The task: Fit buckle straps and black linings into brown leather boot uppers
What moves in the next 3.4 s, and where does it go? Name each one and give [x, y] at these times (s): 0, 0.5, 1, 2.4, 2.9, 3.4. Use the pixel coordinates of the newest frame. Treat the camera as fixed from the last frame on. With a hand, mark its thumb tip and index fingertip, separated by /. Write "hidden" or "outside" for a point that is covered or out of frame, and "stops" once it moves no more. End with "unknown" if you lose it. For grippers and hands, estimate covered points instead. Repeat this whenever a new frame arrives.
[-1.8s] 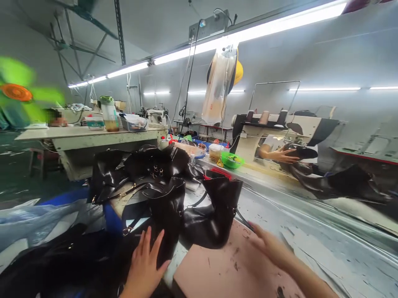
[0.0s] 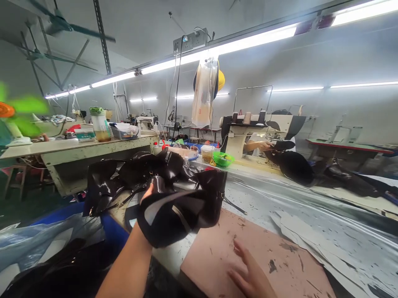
brown leather boot upper: hidden [200, 202] [168, 202] [180, 200] stops
brown leather boot upper: hidden hidden hidden [113, 216] [265, 252] [281, 264]
right hand: [227, 262]/[229, 234] [210, 220]/[208, 227] [192, 210]/[186, 196] [197, 232]/[194, 225] unknown

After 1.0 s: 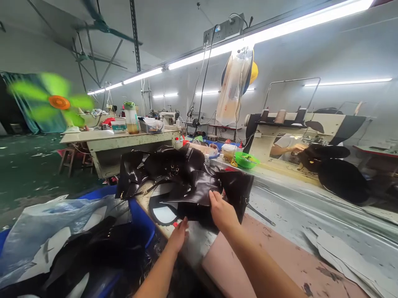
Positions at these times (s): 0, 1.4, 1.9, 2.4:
brown leather boot upper: [193, 195] [206, 196] stops
brown leather boot upper: hidden [147, 201] [311, 272] [335, 291]
left hand: [189, 217]/[190, 224] [126, 164]/[128, 154] [244, 224]/[245, 211] outside/[329, 246]
right hand: [216, 208]/[209, 193] [220, 230]/[216, 223] unknown

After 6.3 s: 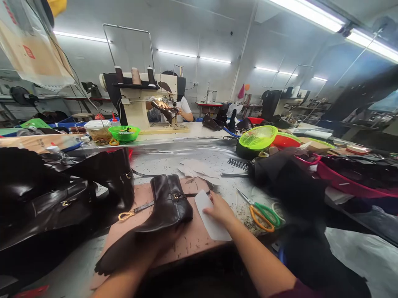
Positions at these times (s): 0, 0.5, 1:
white heel stiffener piece: [210, 216] [210, 230] [154, 256]
right hand: [207, 210]/[207, 195] [218, 225]/[210, 217] [170, 244]/[161, 239]

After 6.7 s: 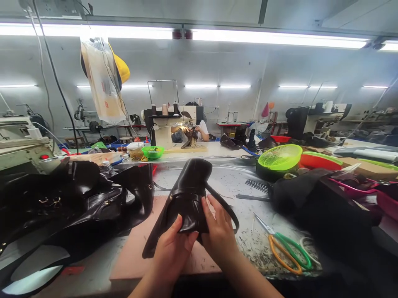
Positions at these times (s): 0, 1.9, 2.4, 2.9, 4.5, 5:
brown leather boot upper: [187, 203] outside outside outside outside hidden
brown leather boot upper: hidden [77, 194] [77, 194] [77, 194] [77, 194] [67, 191]

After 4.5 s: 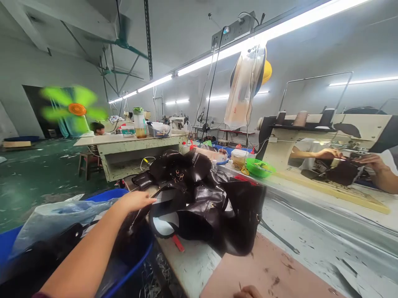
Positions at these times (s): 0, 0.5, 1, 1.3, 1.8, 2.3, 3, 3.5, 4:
brown leather boot upper: [196, 167] [194, 165] [167, 163] [257, 264] outside outside [275, 268] [214, 189] [179, 193]
brown leather boot upper: hidden hidden hidden hidden hidden [216, 222] [176, 203] [106, 183] hidden
left hand: [156, 200]/[149, 204] [187, 163]/[184, 161] [166, 132]/[171, 133] [308, 208]/[311, 213] unknown

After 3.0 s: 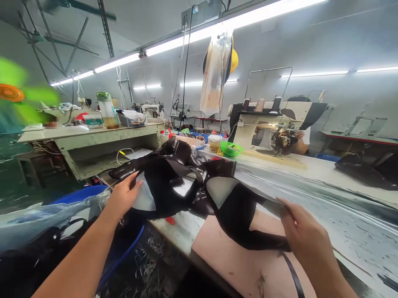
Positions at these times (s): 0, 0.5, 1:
brown leather boot upper: [239, 211] [194, 168] [163, 178]
brown leather boot upper: [162, 187] [82, 177] hidden
left hand: [139, 179]/[139, 173] [34, 177]/[36, 162] unknown
right hand: [284, 211]/[274, 198] [217, 171]/[215, 162] [183, 188]/[182, 175]

